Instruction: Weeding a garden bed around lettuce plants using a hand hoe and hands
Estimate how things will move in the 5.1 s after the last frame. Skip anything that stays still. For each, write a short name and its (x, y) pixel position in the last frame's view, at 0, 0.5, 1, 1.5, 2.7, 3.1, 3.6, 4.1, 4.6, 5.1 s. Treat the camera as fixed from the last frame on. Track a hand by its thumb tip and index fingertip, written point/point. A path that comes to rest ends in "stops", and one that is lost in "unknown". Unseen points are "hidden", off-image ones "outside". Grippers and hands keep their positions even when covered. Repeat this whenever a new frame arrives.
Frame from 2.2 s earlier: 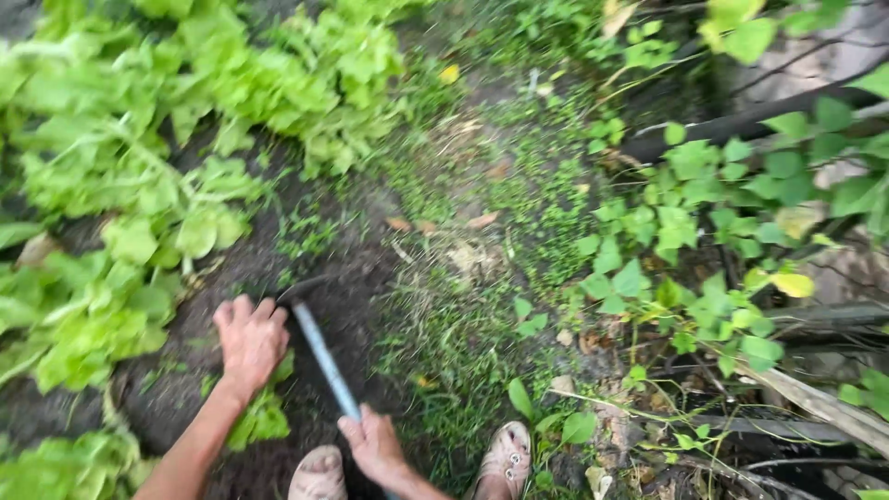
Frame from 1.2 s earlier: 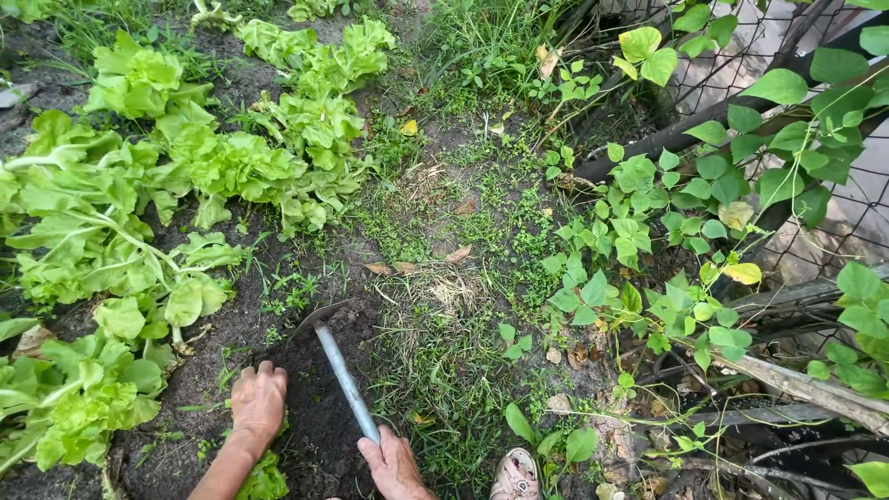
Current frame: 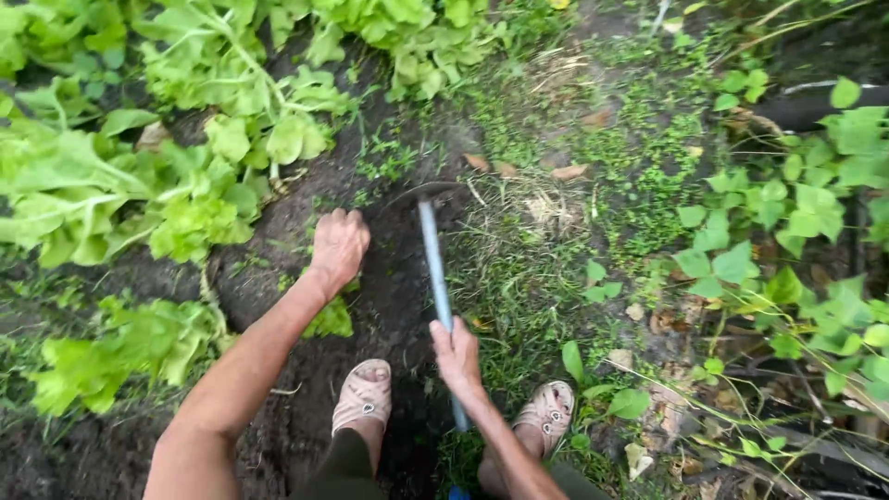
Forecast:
hand hoe with grey metal handle: (436, 275) (503, 244) (412, 297) (442, 280) (434, 234) (370, 280) (388, 262) (423, 258) (484, 239) (441, 263)
left hand: (357, 236)/(359, 236) (432, 274)/(440, 216) (349, 315)/(344, 301) (322, 250)/(312, 220) (282, 250)/(282, 243) (286, 244)/(288, 234) (307, 249)/(301, 234) (314, 214)/(317, 219) (328, 201)/(337, 201) (335, 196)/(340, 196)
right hand: (439, 322)/(440, 335) (483, 302)/(476, 310) (418, 345)/(415, 357) (434, 324)/(428, 339) (410, 287)/(401, 296) (382, 320)/(385, 337) (393, 312)/(392, 326) (421, 315)/(417, 326) (466, 310)/(457, 320) (439, 322)/(433, 329)

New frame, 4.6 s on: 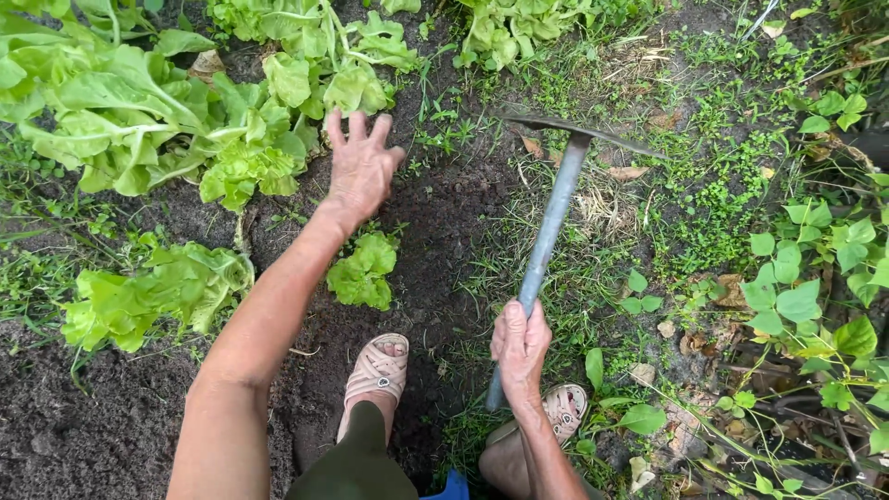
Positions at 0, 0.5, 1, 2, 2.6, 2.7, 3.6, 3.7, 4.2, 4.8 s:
hand hoe with grey metal handle: (547, 233) (490, 249) (547, 230) (434, 264) (413, 280) (415, 286) (469, 275) (469, 276) (570, 261) (579, 277)
left hand: (382, 165)/(391, 166) (387, 160)/(391, 161) (501, 160)/(487, 98) (375, 316)/(370, 293) (373, 307)/(363, 295) (369, 308)/(360, 297) (372, 217)/(368, 224) (359, 190)/(362, 207) (450, 230)/(459, 226) (490, 219)/(506, 178)
right hand: (516, 305)/(503, 314) (479, 311)/(470, 317) (509, 315)/(503, 317) (430, 314)/(427, 321) (419, 329)/(420, 345) (419, 333)/(420, 349) (456, 334)/(460, 345) (457, 335)/(462, 347) (528, 333)/(530, 348) (533, 353)/(527, 357)

